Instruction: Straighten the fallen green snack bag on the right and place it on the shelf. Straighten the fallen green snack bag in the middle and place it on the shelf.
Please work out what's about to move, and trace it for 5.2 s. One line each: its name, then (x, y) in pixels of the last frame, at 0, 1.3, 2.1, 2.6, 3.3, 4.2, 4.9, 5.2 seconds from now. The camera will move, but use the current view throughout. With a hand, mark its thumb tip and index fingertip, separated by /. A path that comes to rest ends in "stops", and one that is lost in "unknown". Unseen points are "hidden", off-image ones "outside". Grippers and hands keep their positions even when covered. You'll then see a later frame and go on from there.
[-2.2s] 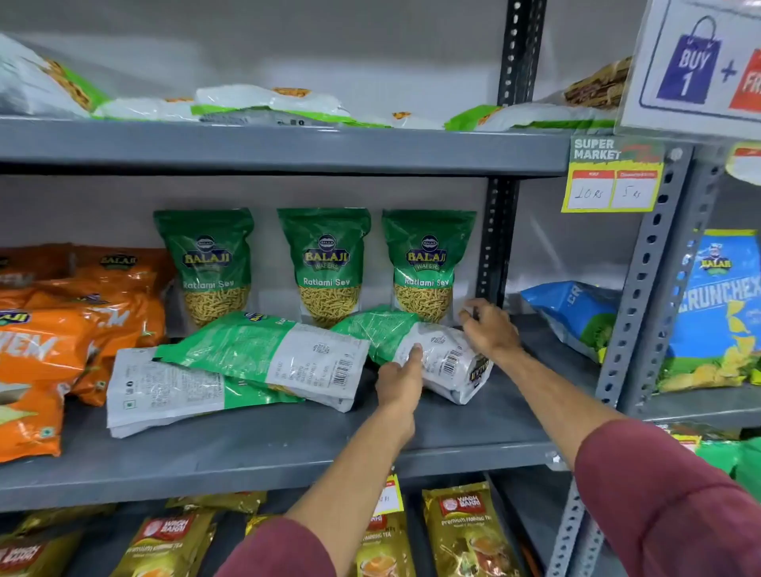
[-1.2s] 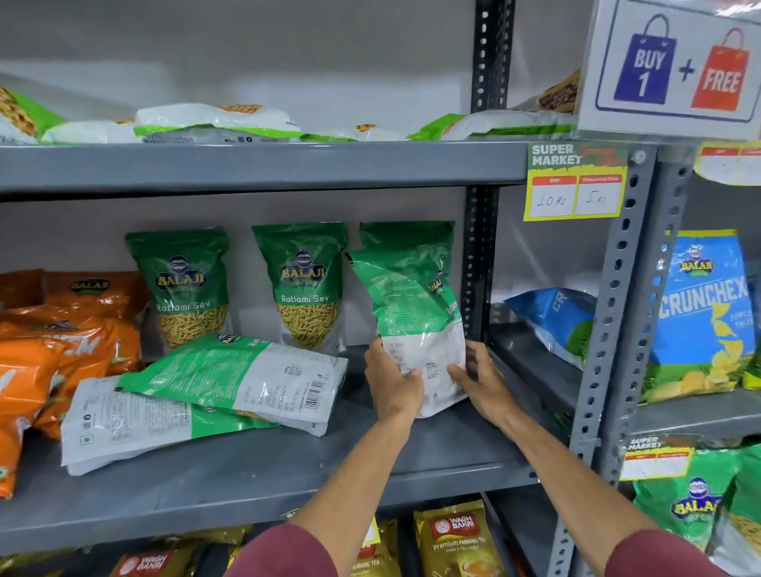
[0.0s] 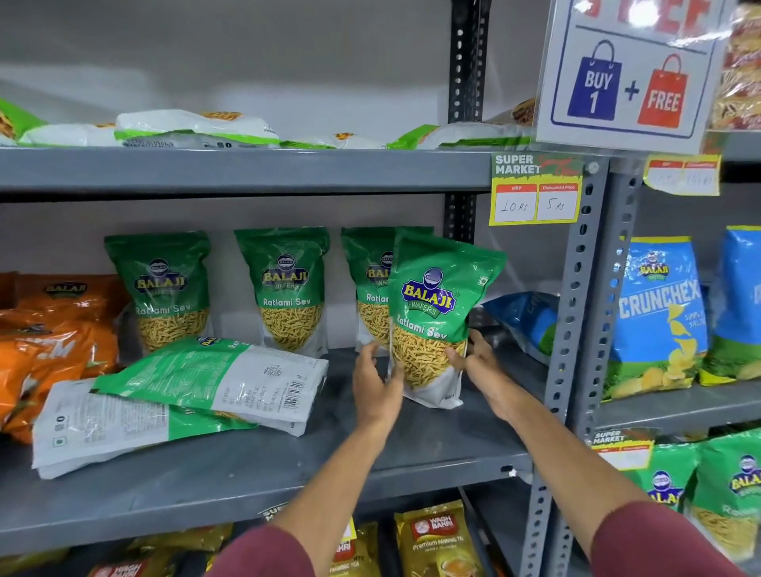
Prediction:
green Balaji Ratlami Sev snack bag: (434, 319) (436, 335) (449, 340) stops
green Balaji Ratlami Sev snack bag: (220, 378) (220, 378) (222, 381) (230, 373) (284, 327) (307, 325) (292, 328) (289, 337)
left hand: (402, 366)/(385, 346) (429, 400)/(394, 386) (248, 393)/(231, 419) (264, 384)/(237, 405) (254, 386)/(253, 349) (261, 384)/(248, 358) (269, 387)/(260, 373) (267, 394)/(254, 382)
right hand: (444, 353)/(450, 334) (479, 370)/(459, 372) (297, 384)/(299, 334) (277, 369)/(303, 353) (268, 417)/(327, 373) (325, 360)/(346, 343) (331, 371)/(326, 372) (334, 379)/(323, 389)

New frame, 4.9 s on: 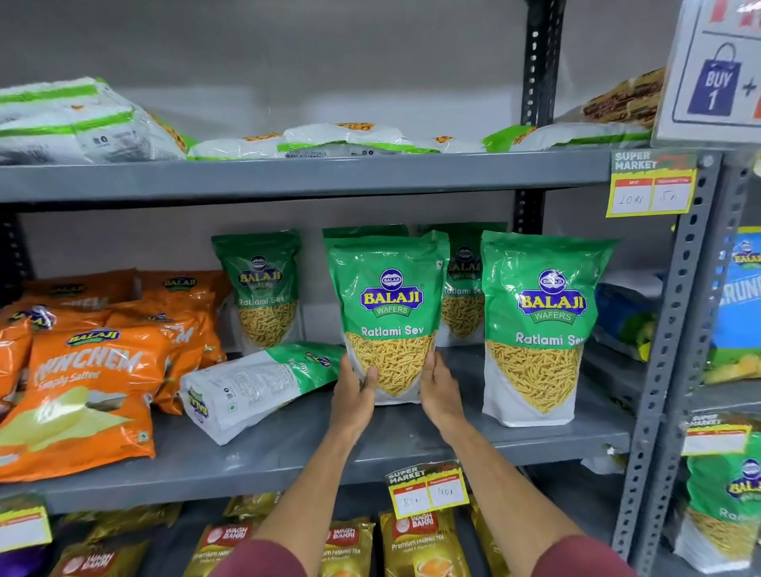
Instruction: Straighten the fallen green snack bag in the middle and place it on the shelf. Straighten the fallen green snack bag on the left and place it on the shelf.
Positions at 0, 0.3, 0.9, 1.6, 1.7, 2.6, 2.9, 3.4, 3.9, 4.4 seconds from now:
green Balaji Ratlami Sev snack bag: (389, 316) (392, 324) (398, 331) stops
green Balaji Ratlami Sev snack bag: (260, 384) (260, 384) (260, 384) (260, 384) (260, 384) (262, 336) (251, 326) (256, 324) (237, 324) (250, 322)
left hand: (377, 368)/(363, 356) (384, 372)/(366, 363) (385, 388)/(362, 369) (221, 337)/(212, 334) (222, 347)/(215, 357) (228, 378)/(217, 346) (236, 383)/(217, 341) (239, 370)/(236, 367) (220, 353)/(224, 352) (209, 371)/(221, 358)
right hand: (431, 354)/(421, 357) (437, 362)/(422, 371) (448, 368)/(439, 368) (258, 381)/(296, 363) (259, 374)/(309, 375) (281, 366)/(296, 331) (281, 365)/(295, 330) (266, 365)/(281, 362) (256, 377)/(240, 371) (274, 368)/(289, 347)

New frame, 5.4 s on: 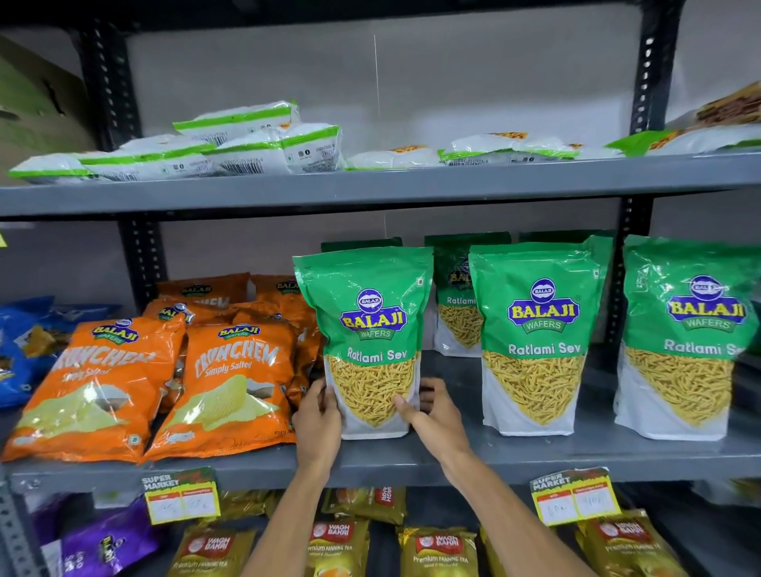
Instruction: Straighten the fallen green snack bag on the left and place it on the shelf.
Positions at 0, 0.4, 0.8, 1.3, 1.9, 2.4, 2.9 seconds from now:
green Balaji Ratlami Sev snack bag: (686, 337) (686, 337) (686, 337) (686, 337) (686, 337) (686, 337) (670, 338)
green Balaji Ratlami Sev snack bag: (536, 337) (536, 337) (536, 337) (536, 337) (520, 338) stops
left hand: (327, 390)/(344, 389) (326, 390)/(338, 393) (331, 384)/(343, 387) (495, 400)/(485, 377) (518, 410)/(485, 376) (557, 412)/(519, 370) (664, 397)/(600, 378)
right hand: (394, 399)/(413, 385) (393, 402)/(414, 385) (397, 397)/(410, 380) (524, 372)/(543, 350) (570, 379)/(554, 387) (615, 380)/(621, 355) (743, 380)/(733, 372)

